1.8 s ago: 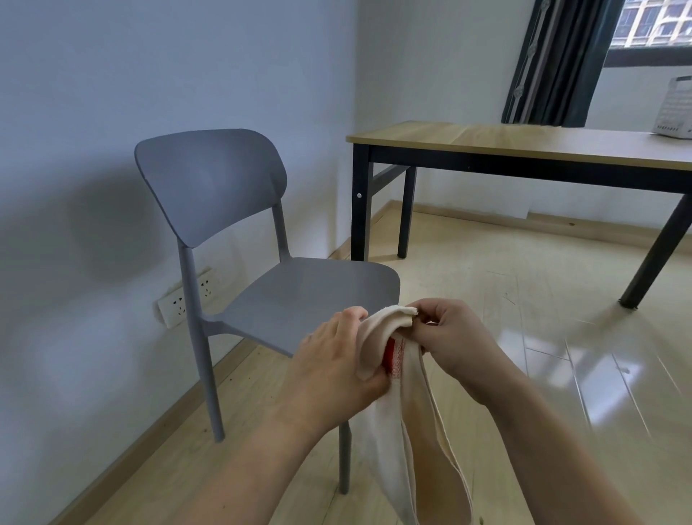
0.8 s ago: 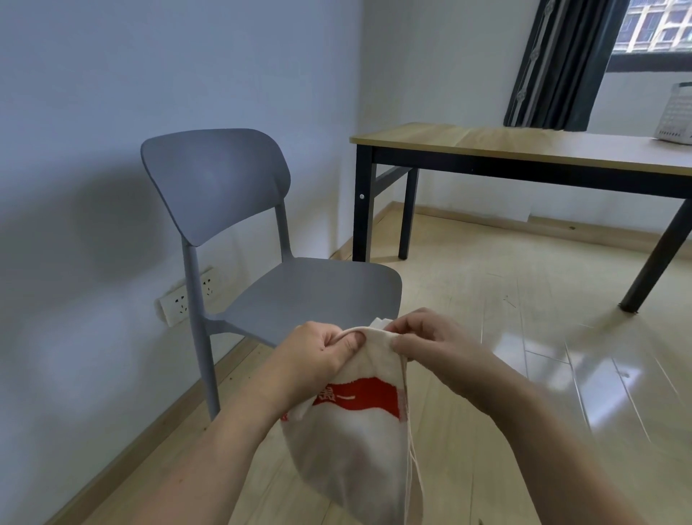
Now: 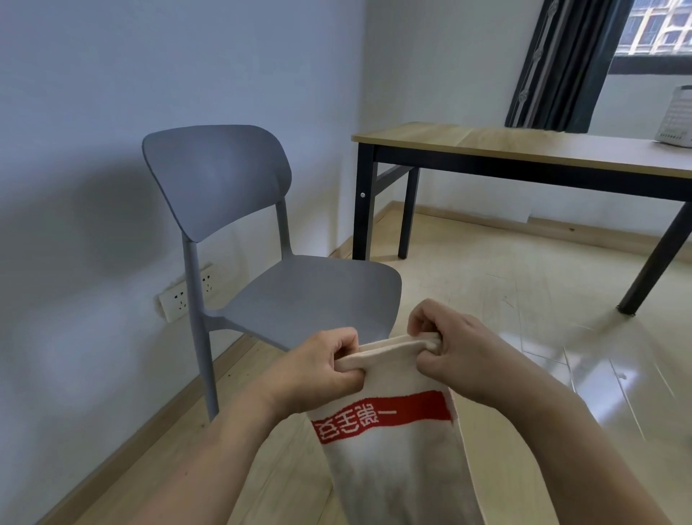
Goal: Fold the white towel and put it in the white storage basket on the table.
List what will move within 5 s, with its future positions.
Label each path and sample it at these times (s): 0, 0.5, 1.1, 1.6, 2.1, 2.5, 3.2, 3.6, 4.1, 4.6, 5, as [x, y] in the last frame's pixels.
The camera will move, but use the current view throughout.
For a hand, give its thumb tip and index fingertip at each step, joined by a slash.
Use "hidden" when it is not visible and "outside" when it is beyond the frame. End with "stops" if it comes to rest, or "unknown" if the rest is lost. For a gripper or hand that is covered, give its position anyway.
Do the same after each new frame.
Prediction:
white towel with red stripe: [391, 433] [377, 438] [366, 399] [336, 209] [334, 357] [335, 328] [332, 321] [330, 307] [328, 303] stops
left hand: [375, 372]/[357, 366] [357, 408]/[359, 389] [349, 350]/[358, 339] [288, 139]/[289, 138] [297, 406]/[295, 403] [313, 300]/[310, 297] [306, 293]/[300, 289] [308, 281]/[308, 286] [298, 281]/[295, 280] [311, 281]/[309, 267] [337, 322]/[328, 289]
right hand: [412, 348]/[408, 340] [414, 375]/[406, 366] [452, 332]/[448, 344] [399, 147]/[404, 155] [387, 403]/[392, 387] [364, 299]/[366, 304] [354, 279]/[358, 282] [343, 271]/[343, 266] [338, 266]/[338, 262] [343, 275]/[345, 274] [352, 276]/[357, 260]

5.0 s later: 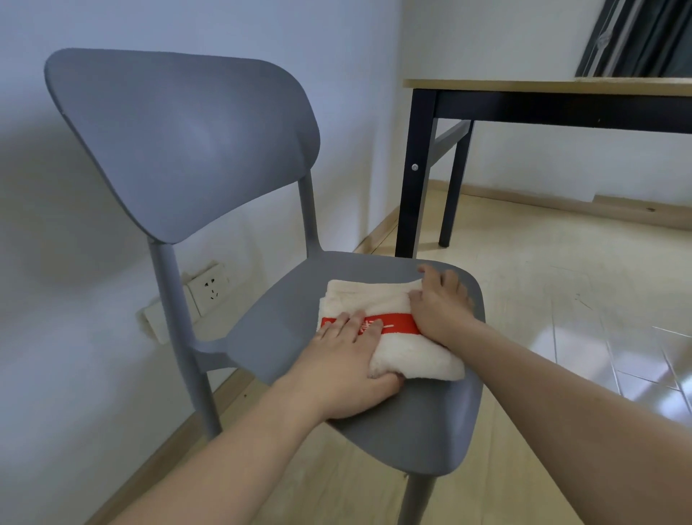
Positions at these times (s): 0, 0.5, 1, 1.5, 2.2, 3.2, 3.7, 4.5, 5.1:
white towel with red stripe: [386, 326] [393, 340] [389, 345] [384, 334] [397, 341] hidden hidden outside outside
left hand: [403, 371]/[382, 311] [351, 368]/[366, 372] [344, 321]/[333, 333] [328, 304]/[319, 307] [365, 295]/[357, 311] outside unknown
right hand: [414, 288]/[420, 262] [427, 383]/[415, 349] [436, 323]/[442, 321] [430, 313]/[438, 299] [447, 301]/[458, 321] unknown

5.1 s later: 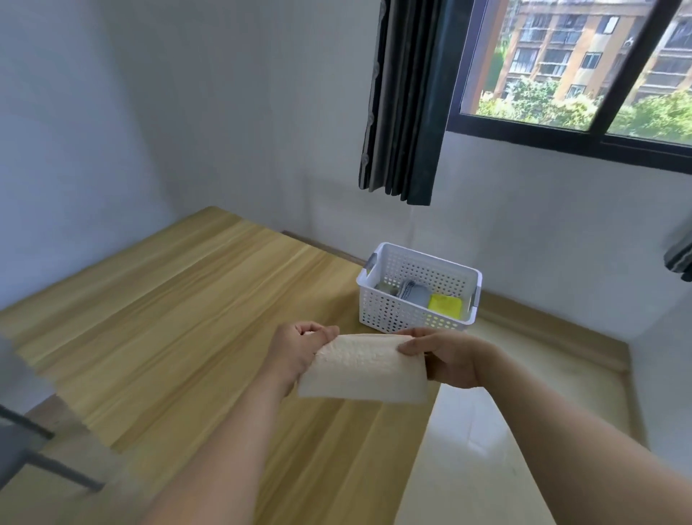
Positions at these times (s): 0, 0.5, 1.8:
white towel with red stripe: [365, 368] [426, 273] [390, 280]
left hand: [340, 329]/[332, 344] [412, 270]/[400, 267] [382, 295]/[376, 290]
right hand: [396, 355]/[386, 347] [446, 252]/[430, 250] [403, 269]/[394, 272]

